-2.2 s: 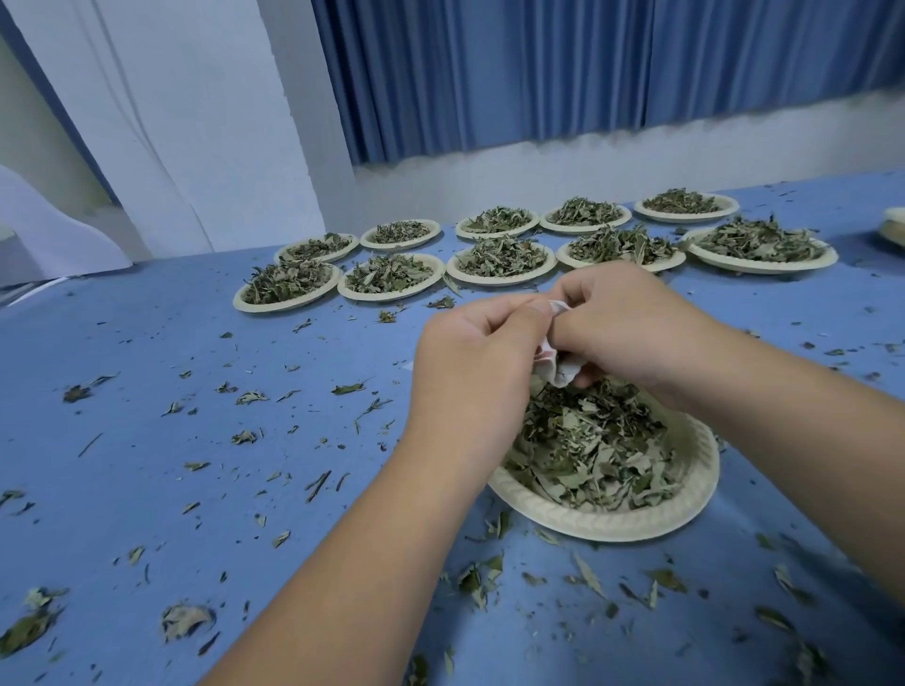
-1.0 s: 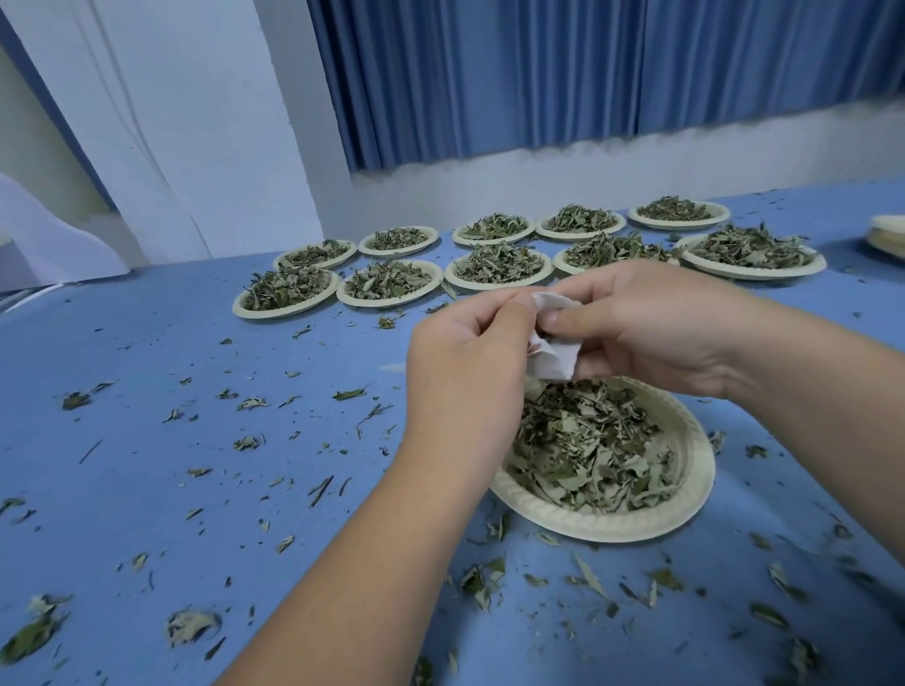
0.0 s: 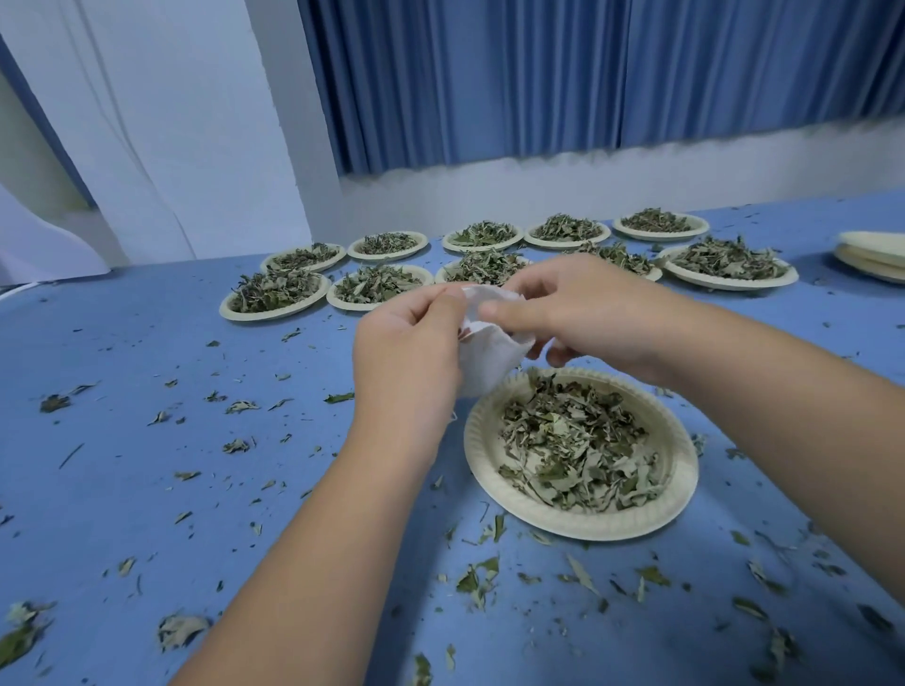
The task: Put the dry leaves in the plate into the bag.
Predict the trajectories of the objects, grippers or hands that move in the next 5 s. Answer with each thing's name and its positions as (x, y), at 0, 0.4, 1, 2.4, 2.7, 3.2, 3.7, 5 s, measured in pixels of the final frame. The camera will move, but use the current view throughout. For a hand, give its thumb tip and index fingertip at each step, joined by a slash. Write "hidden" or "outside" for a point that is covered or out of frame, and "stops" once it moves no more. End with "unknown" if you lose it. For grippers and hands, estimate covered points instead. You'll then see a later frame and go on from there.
small white mesh bag: (488, 344) (469, 313) (473, 332) (513, 373) (526, 385) (540, 409) (544, 402) (529, 383)
handful of dry leaves: hidden (569, 423) (564, 436) (594, 389) (575, 385) (563, 376) (560, 367) (549, 365)
left hand: (456, 292)/(492, 293) (422, 271)/(458, 272) (430, 290)/(457, 290) (482, 326)/(495, 344) (501, 335)/(513, 358) (525, 341)/(551, 355) (524, 338)/(556, 356) (508, 323)/(535, 330)
right hand: (478, 311)/(494, 331) (536, 463)/(498, 370) (536, 461)/(499, 406) (563, 396)/(560, 379) (546, 389)/(549, 377) (534, 380)/(538, 361) (537, 372)/(534, 358) (542, 386)/(541, 343)

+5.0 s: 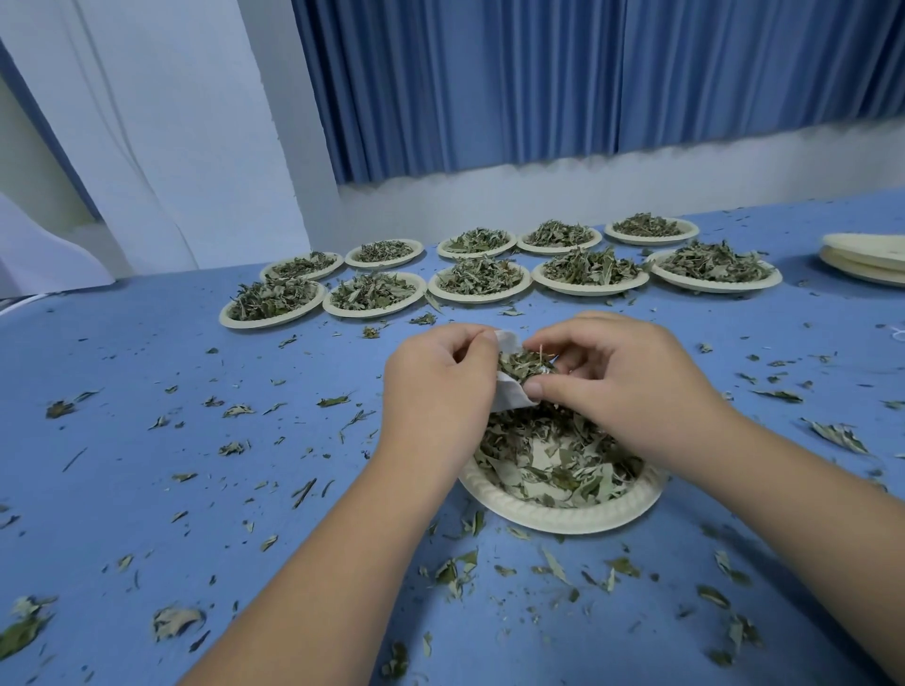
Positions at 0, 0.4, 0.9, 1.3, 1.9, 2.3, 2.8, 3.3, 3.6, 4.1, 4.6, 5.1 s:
small white mesh bag: (508, 385) (524, 394) (521, 390) (521, 354) (494, 347) (462, 342) (459, 341) (466, 345) (457, 344) (450, 338) (499, 373) (504, 372)
handful of dry leaves: hidden hidden hidden hidden (566, 464) (566, 464) (566, 464) (573, 476) (571, 480) (564, 482) (574, 467) (586, 425)
left hand: (487, 327)/(513, 333) (510, 334)/(541, 353) (496, 327)/(529, 345) (504, 322)/(535, 340) (454, 308)/(481, 322) (419, 297)/(441, 322) (417, 296)/(445, 311) (426, 300)/(454, 306) (419, 300)/(450, 303) (409, 307)/(425, 304) (470, 333)/(485, 338) (472, 331)/(489, 341)
right hand: (520, 387)/(517, 346) (526, 373)/(507, 367) (510, 364)/(505, 355) (497, 347)/(508, 324) (539, 358)/(540, 354) (559, 490)/(529, 404) (590, 484)/(534, 428) (582, 483)/(508, 473) (570, 487)/(506, 472) (558, 481)/(506, 470) (562, 468)/(554, 463) (562, 437)/(547, 427)

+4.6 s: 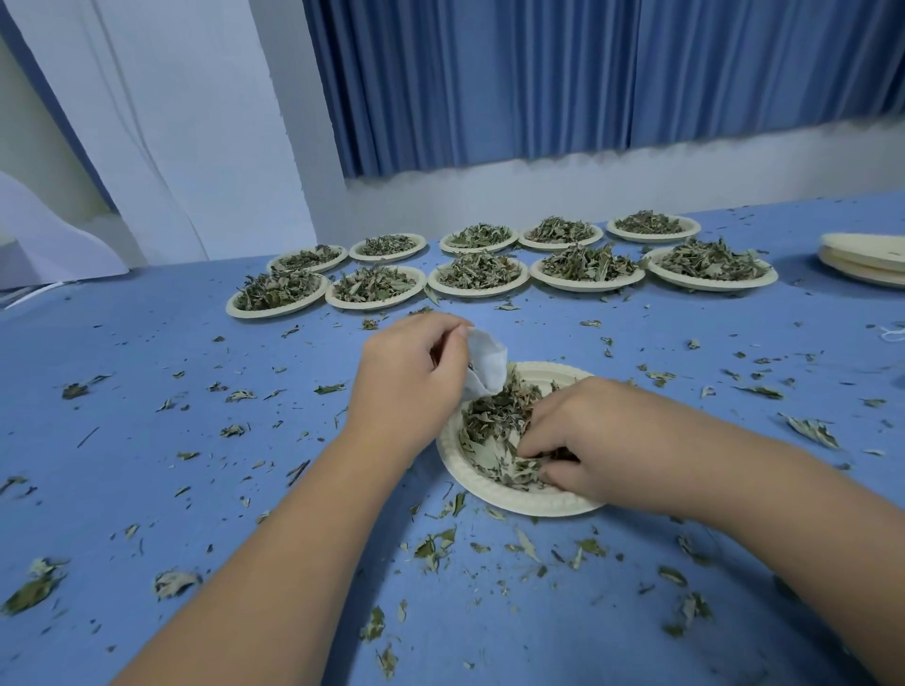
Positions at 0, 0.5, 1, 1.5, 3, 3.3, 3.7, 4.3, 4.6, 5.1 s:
small white mesh bag: (484, 364) (488, 363) (490, 367) (488, 389) (488, 384) (488, 382) (497, 386) (475, 365) stops
handful of dry leaves: (552, 454) (558, 412) (527, 390) (500, 359) (505, 373) (515, 357) (513, 351) (493, 354) (486, 344) (494, 353)
left hand: (456, 324)/(472, 329) (459, 322)/(475, 333) (466, 321)/(485, 326) (469, 326)/(490, 347) (478, 325)/(503, 338) (478, 323)/(507, 338) (484, 330)/(515, 339) (460, 306)/(486, 314) (450, 303)/(475, 313) (458, 304)/(481, 313)
right hand: (541, 455)/(535, 451) (539, 425)/(523, 414) (517, 400)/(511, 397) (494, 358)/(482, 358) (490, 361)/(484, 356) (488, 360)/(485, 363) (500, 355)/(493, 354) (494, 318)/(503, 287) (477, 418)/(486, 294) (493, 369)/(498, 321)

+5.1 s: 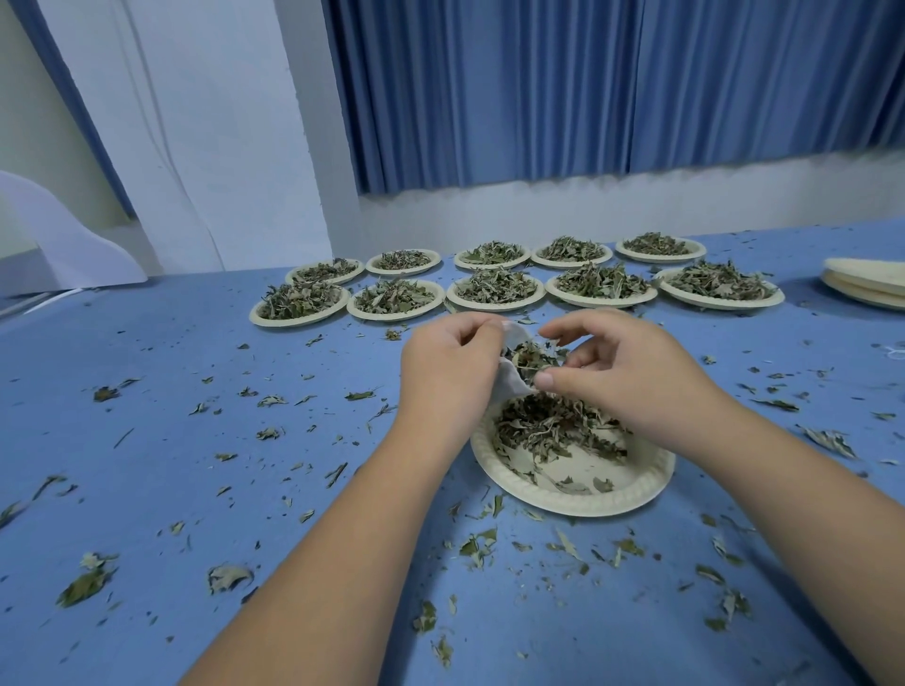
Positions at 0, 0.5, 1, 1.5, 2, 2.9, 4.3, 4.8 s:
small white mesh bag: (511, 369) (515, 375) (525, 387) (522, 376) (518, 360) (509, 355) (446, 334) (472, 331)
handful of dry leaves: (552, 423) (552, 423) (552, 423) (552, 423) (552, 423) (552, 423) (545, 445) (534, 451)
left hand: (498, 315)/(522, 323) (500, 321)/(524, 323) (512, 331)/(537, 337) (506, 329)/(536, 340) (502, 325)/(527, 323) (498, 318)/(520, 317) (405, 294)/(431, 289) (431, 294)/(458, 295)
right hand: (531, 377)/(536, 331) (530, 373)/(529, 347) (527, 368)/(514, 356) (517, 359)/(519, 348) (513, 353)/(481, 350) (503, 349)/(475, 348) (514, 469)/(489, 432) (513, 459)/(486, 427)

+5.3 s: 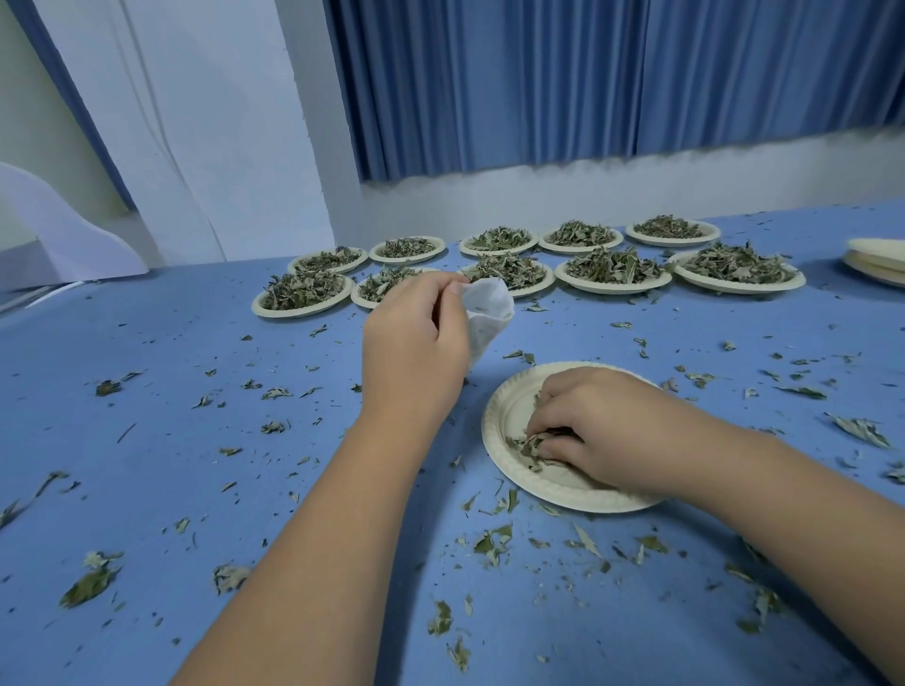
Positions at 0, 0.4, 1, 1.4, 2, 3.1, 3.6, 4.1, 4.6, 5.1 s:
small white mesh bag: (486, 313) (505, 338) (420, 373) (421, 386) (414, 403) (422, 402) (434, 388) (529, 355) (532, 351) (546, 358)
handful of dry leaves: (537, 444) (579, 407) (581, 381) (574, 372) (563, 367) (559, 363) (563, 377) (550, 345) (549, 341) (556, 344)
left hand: (445, 284)/(463, 284) (469, 302)/(483, 308) (538, 330)/(549, 341) (542, 330)/(568, 342) (526, 316)/(558, 329) (536, 318)/(566, 337) (556, 328)/(589, 354) (516, 308)/(549, 316) (519, 306)/(557, 318) (539, 315)/(567, 324)
right hand: (523, 439)/(518, 434) (544, 401)/(541, 398) (551, 364)/(546, 373) (552, 360)/(556, 357) (549, 372)/(524, 331) (558, 360)/(543, 334) (558, 353)/(572, 351) (532, 420)/(541, 285) (549, 365)/(558, 320) (548, 347)/(548, 335)

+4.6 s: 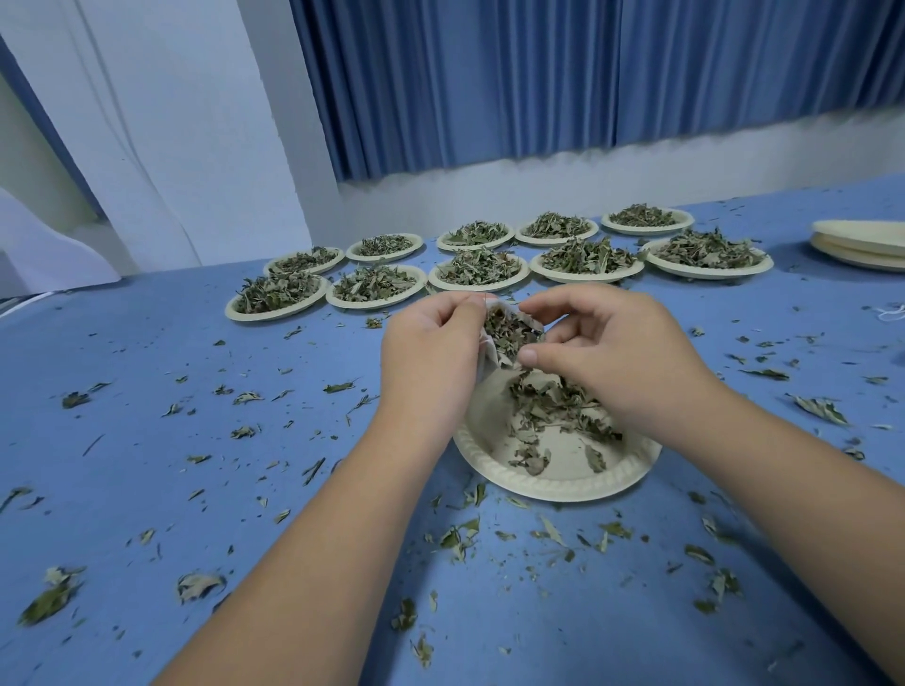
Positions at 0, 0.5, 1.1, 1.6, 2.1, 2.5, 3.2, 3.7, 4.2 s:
small white mesh bag: (493, 344) (509, 351) (488, 340) (498, 328) (477, 318) (473, 317) (484, 326) (486, 327) (497, 337)
handful of dry leaves: (511, 334) (519, 336) (495, 331) (493, 314) (472, 315) (467, 309) hidden hidden hidden
left hand: (480, 299)/(515, 310) (501, 308)/(528, 316) (477, 299)/(509, 307) (476, 296)/(501, 294) (456, 293)/(485, 290) (453, 292)/(478, 287) (470, 301)/(500, 297) (456, 294)/(487, 293) (477, 295)/(503, 299)
right hand: (511, 357)/(517, 312) (510, 339)/(509, 327) (489, 341)/(483, 323) (481, 344)/(460, 339) (480, 340)/(443, 310) (474, 338)/(444, 300) (472, 345)/(432, 337) (460, 327)/(440, 328) (486, 338)/(470, 339)

